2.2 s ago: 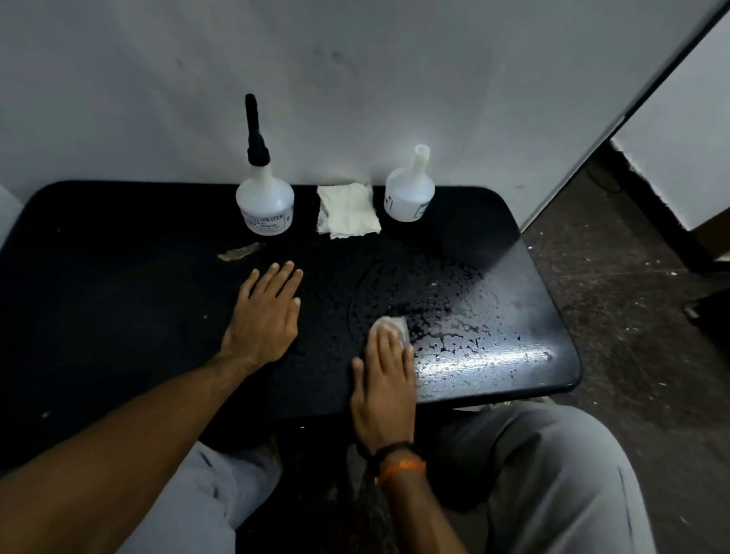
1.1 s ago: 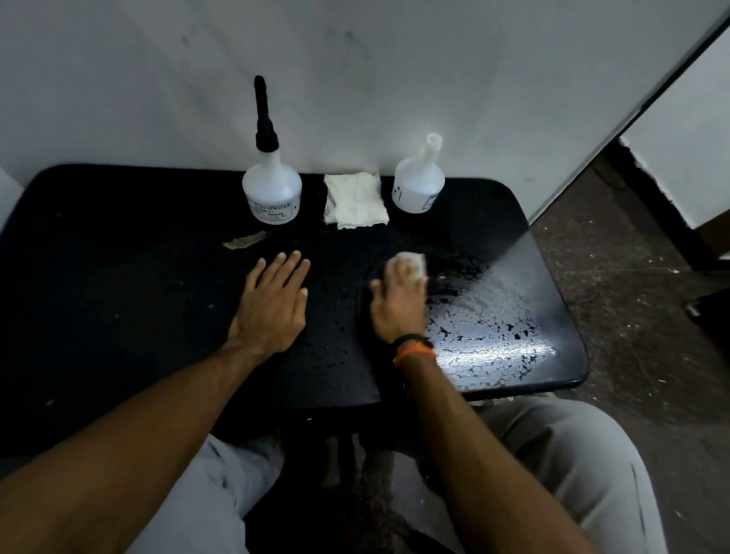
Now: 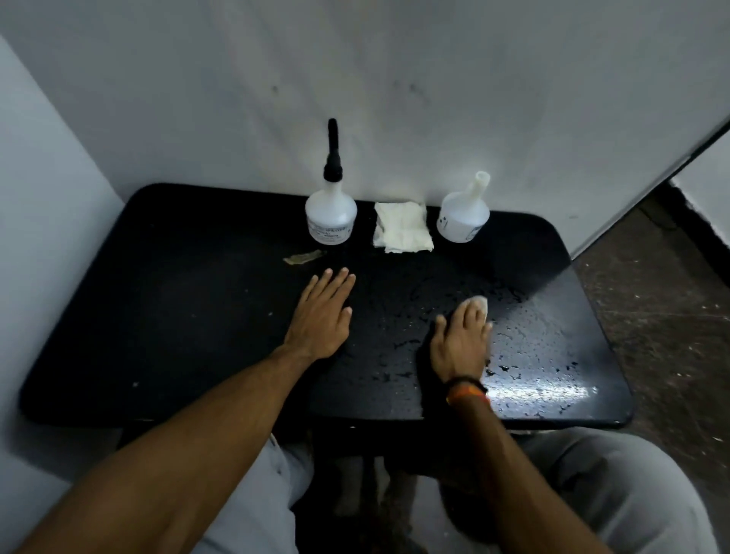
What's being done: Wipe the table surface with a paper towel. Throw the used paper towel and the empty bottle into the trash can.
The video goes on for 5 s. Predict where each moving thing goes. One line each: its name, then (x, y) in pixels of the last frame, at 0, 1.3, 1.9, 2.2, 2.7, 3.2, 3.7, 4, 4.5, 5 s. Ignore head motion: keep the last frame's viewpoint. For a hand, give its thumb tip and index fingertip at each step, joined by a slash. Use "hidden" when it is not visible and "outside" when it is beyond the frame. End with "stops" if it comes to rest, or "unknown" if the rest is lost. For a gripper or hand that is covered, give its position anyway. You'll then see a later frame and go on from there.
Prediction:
small damp white paper towel: (476, 308) (346, 356) (460, 376) (366, 378) (444, 344) (453, 338) (597, 383) (675, 423) hidden hidden
left hand: (346, 305)/(348, 272) (327, 316)/(320, 286) (350, 317)/(340, 288) (364, 313)/(357, 290) (388, 320)/(386, 303) (409, 336)/(409, 313) (591, 372)/(587, 355) (704, 437)/(685, 414) (649, 501)/(639, 479) (624, 497)/(626, 477)
right hand: (444, 317)/(469, 302) (343, 406)/(335, 361) (462, 391)/(456, 379) (367, 377)/(364, 369) (441, 346)/(440, 347) (453, 343)/(450, 342) (590, 391)/(589, 389) (671, 435)/(664, 418) (661, 503)/(652, 499) (635, 528)/(627, 509)

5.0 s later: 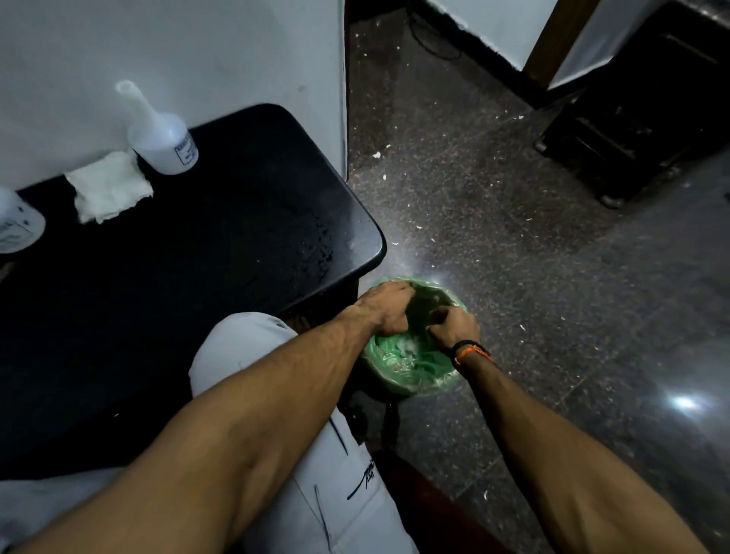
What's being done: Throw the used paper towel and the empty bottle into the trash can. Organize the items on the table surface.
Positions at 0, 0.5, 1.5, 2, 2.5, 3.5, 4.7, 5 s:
white plastic bottle without a nozzle: (161, 139) (161, 139) (154, 137) (158, 152) (272, 166) (422, 315) (399, 341) (399, 341)
left hand: (401, 316)/(407, 298) (364, 245)/(380, 223) (106, 203)/(106, 174) (112, 204)/(114, 178) (233, 205)/(236, 167) (403, 300)/(406, 285) (376, 247)/(383, 224) (257, 221)/(259, 198)
right hand: (431, 330)/(426, 319) (412, 262)/(409, 250) (141, 133)/(168, 120) (117, 123)/(150, 118) (254, 139)/(279, 142) (417, 300)/(428, 300) (412, 266)/(413, 257) (338, 221)/(334, 208)

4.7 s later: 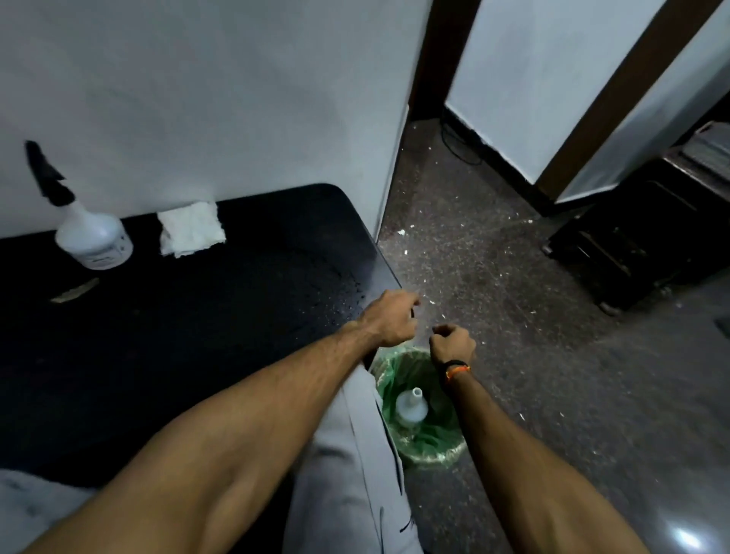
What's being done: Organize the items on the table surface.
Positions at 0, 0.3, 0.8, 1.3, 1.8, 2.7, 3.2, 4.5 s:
white spray bottle with black trigger: (91, 235) (91, 235) (91, 235) (99, 231) (108, 231) (110, 226) (111, 229) (100, 228)
left hand: (409, 318)/(415, 299) (317, 281)/(320, 262) (166, 279)/(165, 258) (100, 241)/(49, 237) (118, 227)/(56, 223) (107, 231)/(68, 210) (110, 233)/(63, 209) (87, 260)/(46, 233)
right hand: (433, 338)/(433, 330) (378, 291)/(375, 278) (227, 239)/(219, 232) (177, 240)/(176, 222) (178, 239)/(181, 214) (167, 235)/(181, 220) (174, 247)/(181, 233) (149, 247)/(159, 223)

